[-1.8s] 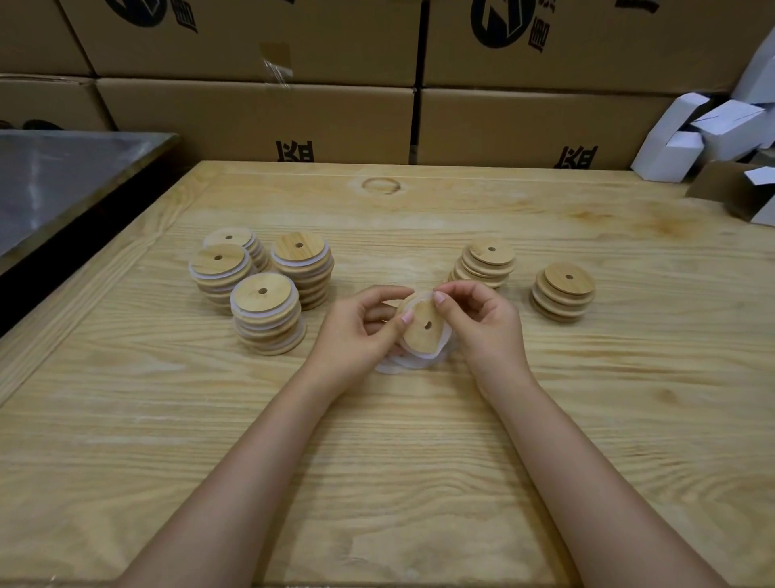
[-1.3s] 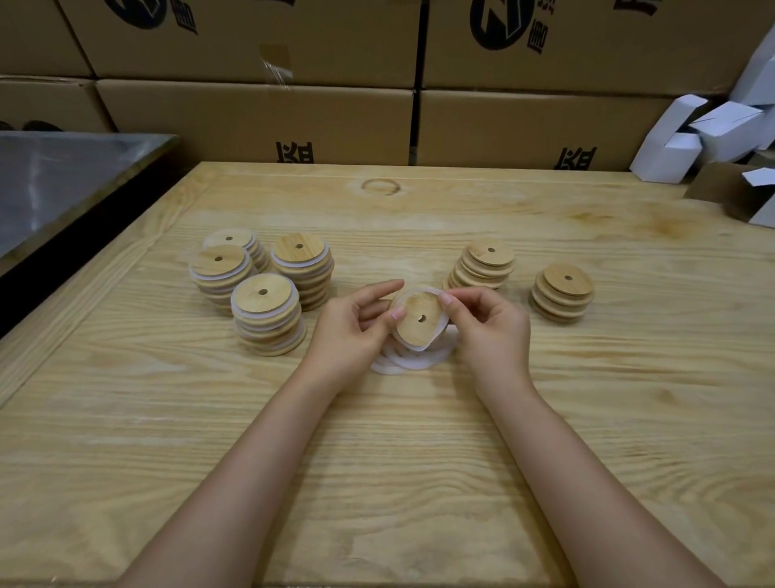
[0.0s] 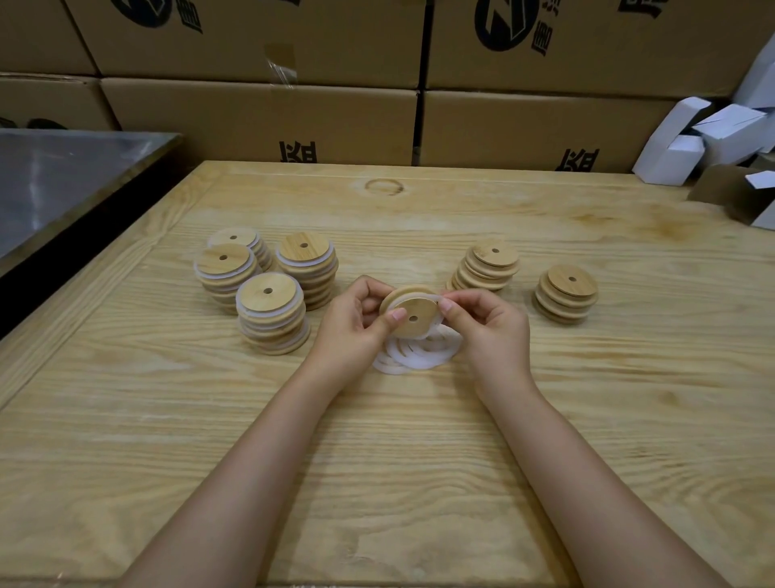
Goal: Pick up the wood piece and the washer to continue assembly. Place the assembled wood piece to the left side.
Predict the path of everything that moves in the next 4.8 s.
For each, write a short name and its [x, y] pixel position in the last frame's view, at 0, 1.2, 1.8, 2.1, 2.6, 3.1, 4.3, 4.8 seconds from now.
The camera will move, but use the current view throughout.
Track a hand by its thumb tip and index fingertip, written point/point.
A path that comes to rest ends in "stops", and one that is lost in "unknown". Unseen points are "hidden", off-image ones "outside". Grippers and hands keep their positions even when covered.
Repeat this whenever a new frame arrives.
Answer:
pale round wooden lid: [412, 314] [412, 309] [413, 309] [407, 307] [387, 328] [387, 328] [268, 283] [267, 286]
white silicone washer ring: [413, 316] [412, 309] [413, 311] [408, 310] [387, 328] [387, 328] [269, 286] [267, 290]
left hand: [403, 311]/[400, 299] [401, 314]/[405, 289] [399, 313]/[403, 291] [395, 308]/[410, 294] [380, 316]/[410, 313] [380, 320]/[402, 314] [240, 277]/[240, 263] [240, 271]/[221, 247]
right hand: [439, 302]/[439, 301] [442, 299]/[442, 296] [441, 293]/[439, 291] [448, 300]/[430, 284] [431, 308]/[421, 310] [435, 306]/[420, 307] [451, 318]/[430, 301] [472, 302]/[456, 286]

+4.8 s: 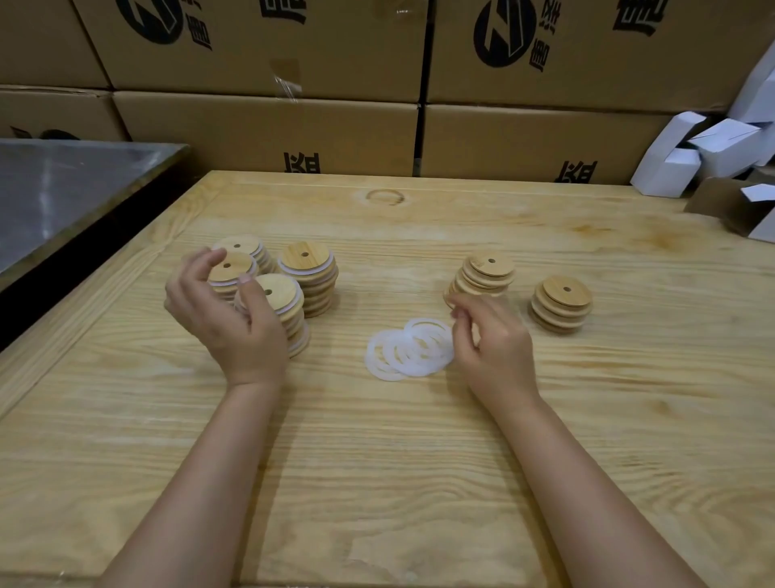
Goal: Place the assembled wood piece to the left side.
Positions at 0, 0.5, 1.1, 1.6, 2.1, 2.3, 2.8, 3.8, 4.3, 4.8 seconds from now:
darker round wooden lid: [566, 291] [563, 292] [564, 298] [493, 273] [395, 310] [389, 307] [388, 310] [393, 315] [405, 324] [406, 328]
white silicone washer ring: hidden hidden hidden hidden hidden [428, 338] [437, 346] [415, 338] [410, 329] [407, 328]
left hand: [242, 279]/[225, 256] [373, 329]/[386, 333] [368, 325]/[385, 332] [369, 298]/[384, 293] [388, 306]/[396, 293] [383, 304]/[389, 287] [381, 306]/[388, 290] [391, 306]/[389, 287] [408, 318]/[410, 305] [401, 316]/[395, 314]
right hand: [467, 311]/[452, 295] [525, 318]/[566, 288] [533, 301]/[565, 289] [467, 298]/[496, 274] [413, 337]/[412, 291] [440, 326]/[445, 303] [440, 333]/[440, 318] [428, 320]/[415, 309] [419, 314]/[416, 311] [424, 313]/[424, 309]

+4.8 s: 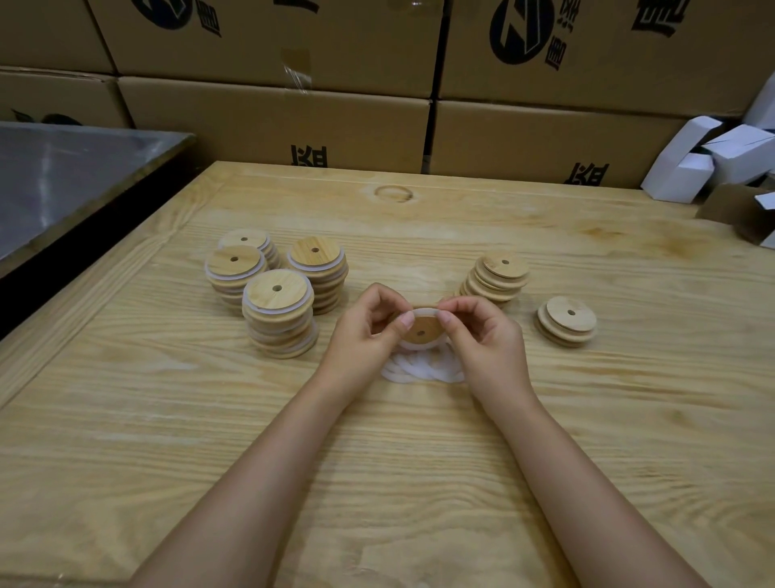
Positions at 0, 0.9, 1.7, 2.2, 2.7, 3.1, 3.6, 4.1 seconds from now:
darker round wooden lid: [420, 330] [419, 329] [417, 323] [416, 311] [419, 311] [425, 324] [417, 313] [423, 317]
white silicone washer ring: [420, 329] [419, 331] [417, 325] [416, 312] [420, 312] [425, 325] [418, 316] [425, 319]
left hand: [414, 317]/[408, 315] [402, 321]/[395, 319] [395, 320]/[389, 320] [389, 312]/[382, 314] [392, 311]/[387, 307] [415, 320]/[417, 302] [403, 316]/[405, 303] [408, 317]/[412, 303]

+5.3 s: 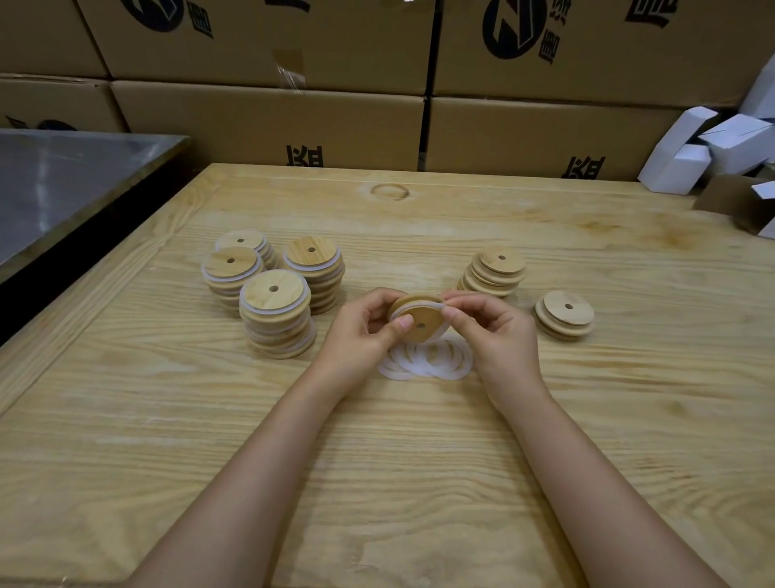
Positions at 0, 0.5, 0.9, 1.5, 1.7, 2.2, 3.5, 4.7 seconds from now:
darker round wooden lid: [418, 320] [415, 322] [415, 316] [411, 326] [411, 318] [409, 313] [399, 327] [380, 337]
white silicone washer ring: [418, 321] [415, 323] [415, 317] [411, 326] [411, 319] [409, 314] [400, 330] [380, 335]
left hand: [410, 320]/[418, 304] [409, 323]/[410, 306] [404, 320]/[406, 305] [413, 319]/[404, 309] [408, 314]/[395, 306] [401, 314]/[392, 303] [392, 299]/[403, 297] [391, 322]/[411, 315]
right hand: [446, 311]/[445, 308] [435, 317]/[436, 311] [447, 308]/[441, 305] [438, 313]/[437, 308] [437, 315]/[435, 303] [442, 308]/[440, 303] [425, 317]/[429, 340] [425, 321]/[419, 320]

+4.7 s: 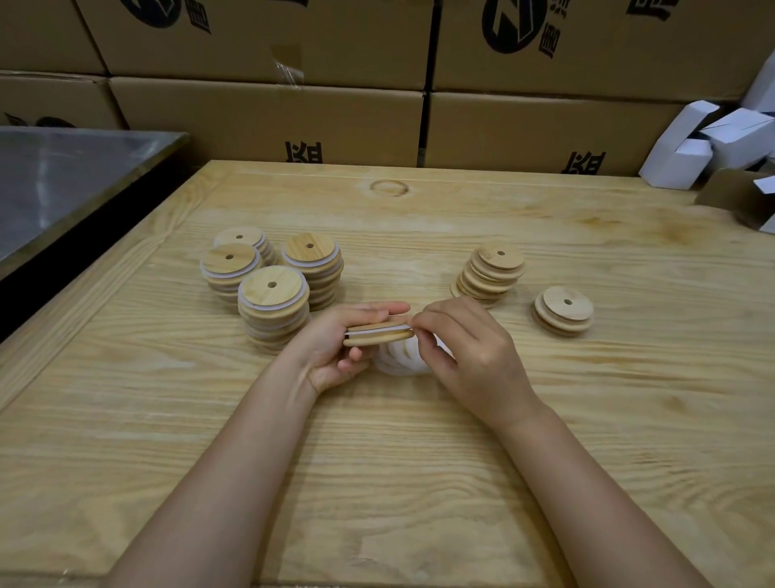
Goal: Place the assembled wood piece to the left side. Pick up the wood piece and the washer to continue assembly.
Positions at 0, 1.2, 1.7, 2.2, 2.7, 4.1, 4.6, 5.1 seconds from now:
darker round wooden lid: [378, 332] [409, 325] [409, 289] [361, 281] stops
white silicone washer ring: [378, 331] [409, 325] [409, 291] [360, 284] stops
light round wooden lid: [566, 304] [566, 304] [566, 304] [566, 304] [566, 304] [428, 302] [388, 294] [403, 310]
left hand: [389, 318]/[409, 310] [415, 317]/[403, 265] [368, 301]/[363, 324] [388, 321]/[373, 335] [386, 320]/[375, 333] [401, 289]/[414, 297] [383, 288]/[384, 274] [403, 303]/[411, 282]
right hand: [423, 317]/[416, 316] [427, 317]/[434, 298] [423, 280]/[424, 263] [372, 290]/[380, 261] [466, 251]/[451, 245] [413, 315]/[441, 295] [450, 334]/[442, 306] [437, 326]/[435, 326]

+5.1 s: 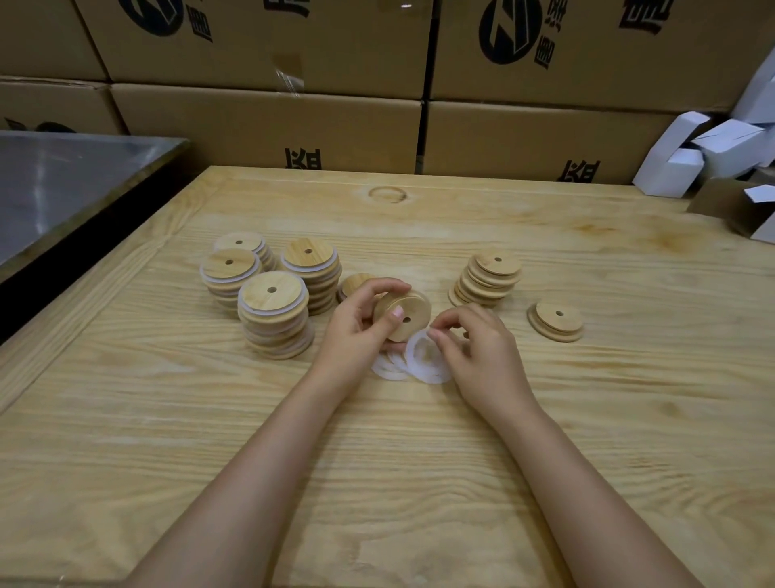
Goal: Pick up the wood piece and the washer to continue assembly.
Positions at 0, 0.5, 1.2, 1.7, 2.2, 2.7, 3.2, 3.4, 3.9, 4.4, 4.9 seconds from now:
light round wooden lid: [402, 315] [413, 328] [417, 330] [417, 330] [418, 329] [416, 325] [408, 320] [408, 318] [415, 322] stops
white silicone washer ring: [430, 355] [418, 332] [418, 331] [418, 333] [418, 334] [416, 330] stops
left hand: [401, 308]/[410, 288] [422, 311]/[427, 307] [405, 311]/[405, 312] [403, 314]/[401, 315] [403, 311]/[399, 313] [396, 314]/[407, 300] [385, 313]/[400, 303] [385, 311]/[400, 304] [409, 308]/[415, 294] [406, 310]/[407, 305] [398, 309]/[402, 301]
right hand: [435, 332]/[433, 332] [431, 314]/[435, 314] [432, 314]/[434, 312] [433, 316]/[436, 313] [433, 316]/[437, 313] [435, 319]/[439, 315] [433, 316]/[435, 313] [432, 313]/[433, 311] [436, 316]/[436, 313] [431, 317]/[435, 317] [433, 311]/[436, 313]

